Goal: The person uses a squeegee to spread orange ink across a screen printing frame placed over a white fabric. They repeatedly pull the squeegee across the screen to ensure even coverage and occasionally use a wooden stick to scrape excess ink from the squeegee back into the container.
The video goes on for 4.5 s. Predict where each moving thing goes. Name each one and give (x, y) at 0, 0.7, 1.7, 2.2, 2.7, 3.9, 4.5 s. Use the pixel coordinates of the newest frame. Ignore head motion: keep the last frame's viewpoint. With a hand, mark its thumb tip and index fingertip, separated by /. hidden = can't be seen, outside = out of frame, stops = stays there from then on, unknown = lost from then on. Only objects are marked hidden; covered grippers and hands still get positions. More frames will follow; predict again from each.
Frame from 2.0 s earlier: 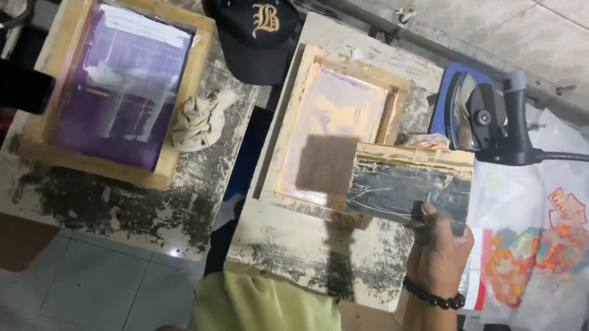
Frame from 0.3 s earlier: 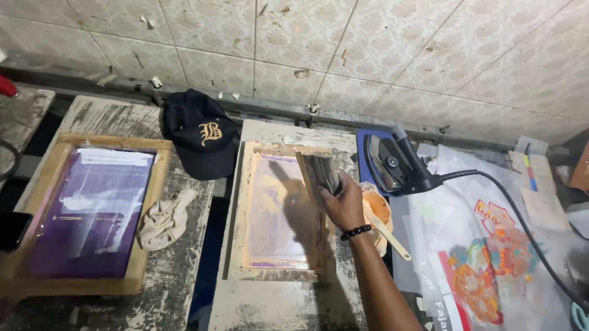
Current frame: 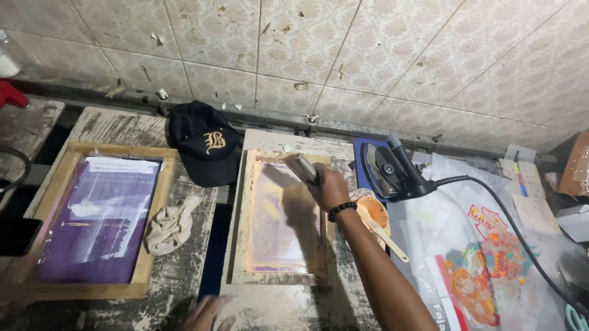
dark squeegee with orange-stained blade: (302, 168) (288, 165) (289, 199) (288, 183) (290, 195) (289, 199) (286, 186)
left hand: (233, 318)/(235, 297) (254, 278)/(237, 259) stops
right hand: (312, 183)/(310, 174) (301, 168)/(296, 167) (284, 242)/(284, 192) (292, 186)/(291, 182) (288, 205)/(286, 187) (291, 217)/(283, 191) (287, 178)/(291, 195)

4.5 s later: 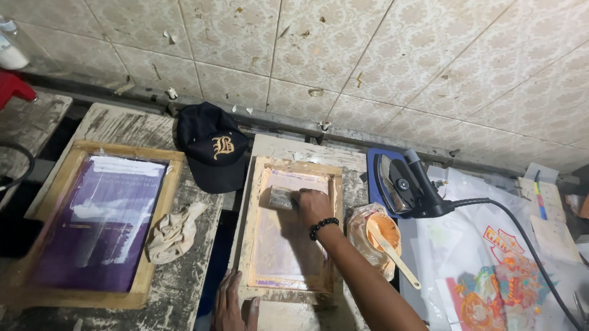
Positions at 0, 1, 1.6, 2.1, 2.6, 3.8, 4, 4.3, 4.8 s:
dark squeegee with orange-stained blade: (293, 199) (293, 188) (295, 206) (292, 190) (295, 213) (298, 204) (295, 213) (295, 209) (292, 227)
right hand: (295, 192)/(298, 208) (300, 188)/(300, 191) (295, 213)/(292, 202) (297, 185)/(298, 191) (301, 211)/(293, 206) (305, 203)/(298, 198) (298, 224)/(291, 213) (308, 207)/(301, 210) (300, 221)/(298, 223)

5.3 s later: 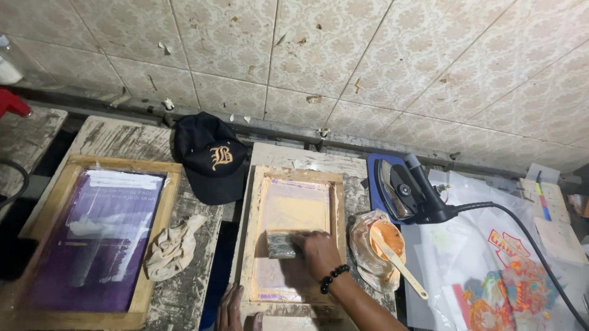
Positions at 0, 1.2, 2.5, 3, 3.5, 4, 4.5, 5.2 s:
dark squeegee with orange-stained blade: (294, 244) (293, 244) (295, 215) (292, 220) (307, 232) (329, 221) (296, 214) (295, 205)
right hand: (298, 248)/(288, 237) (300, 241)/(299, 243) (309, 216)/(301, 217) (298, 219)/(298, 218) (312, 240)/(312, 232) (330, 225)/(332, 217) (294, 234)/(289, 208) (303, 206)/(300, 210)

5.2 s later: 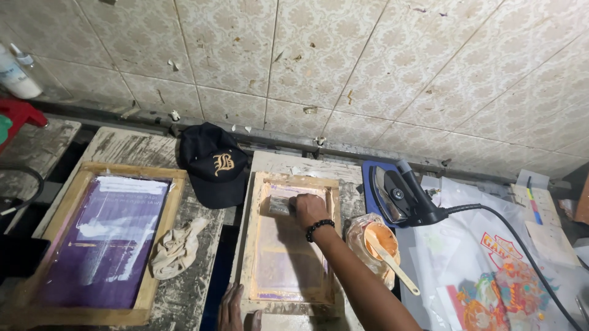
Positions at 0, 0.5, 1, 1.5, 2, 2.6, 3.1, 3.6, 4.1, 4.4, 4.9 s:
dark squeegee with orange-stained blade: (292, 207) (294, 207) (293, 204) (289, 240) (289, 198) (286, 226) (290, 220) (292, 196) (290, 249) (303, 240) (312, 229)
right hand: (299, 207)/(297, 212) (300, 208)/(297, 211) (306, 205)/(303, 213) (293, 243)/(297, 244) (293, 194)/(295, 197) (289, 226)/(290, 230) (294, 242)/(287, 211) (295, 191)/(303, 201) (293, 242)/(297, 248) (307, 246)/(304, 234) (316, 223)/(332, 209)

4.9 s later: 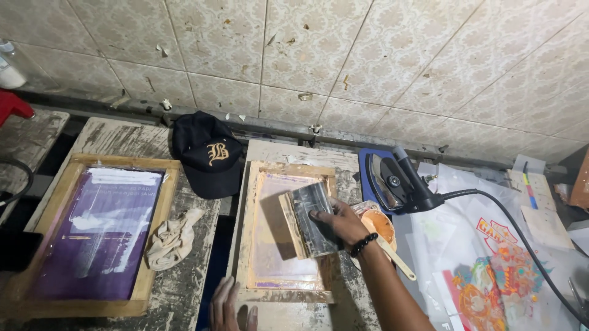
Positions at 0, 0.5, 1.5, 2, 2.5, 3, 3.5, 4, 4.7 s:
dark squeegee with orange-stained blade: (310, 221) (294, 248) (282, 252) (277, 245) (278, 242) (280, 244) (277, 246) (276, 250) (270, 259)
flat wooden stick: (390, 252) (390, 252) (401, 231) (359, 282) (353, 284) (352, 279) (351, 268) (349, 249) (336, 221)
left hand: (253, 304)/(238, 283) (276, 254)/(278, 251) (265, 232)/(254, 223) (263, 224)/(252, 217) (264, 221)/(252, 214) (265, 222)/(253, 215) (262, 223)/(250, 215) (261, 227)/(249, 220) (253, 236)/(243, 230)
right hand: (314, 214)/(331, 200) (289, 275)/(297, 265) (415, 254)/(407, 253) (376, 293)/(367, 295) (369, 294)/(366, 302) (369, 289)/(369, 296) (366, 280)/(361, 278) (366, 263)/(361, 262) (351, 236)/(351, 235)

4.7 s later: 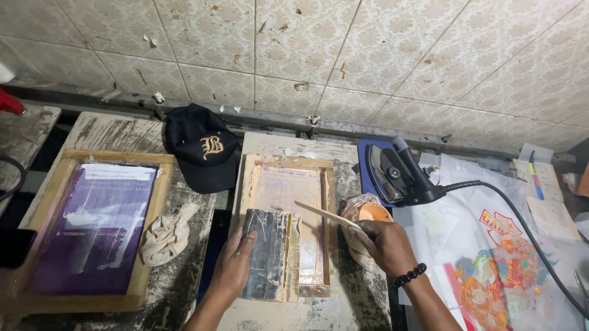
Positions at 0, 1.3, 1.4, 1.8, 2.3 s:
dark squeegee with orange-stained blade: (270, 255) (249, 272) (251, 270) (254, 267) (276, 271)
flat wooden stick: (335, 218) (303, 213) (304, 214) (381, 235) (391, 235)
left hand: (251, 231)/(242, 224) (229, 251)/(220, 244) (230, 250)/(221, 242) (233, 247)/(224, 241) (286, 266)/(310, 265)
right hand: (352, 231)/(352, 230) (322, 249)/(306, 225) (317, 260)/(307, 227) (395, 273)/(391, 241) (409, 245)/(397, 230)

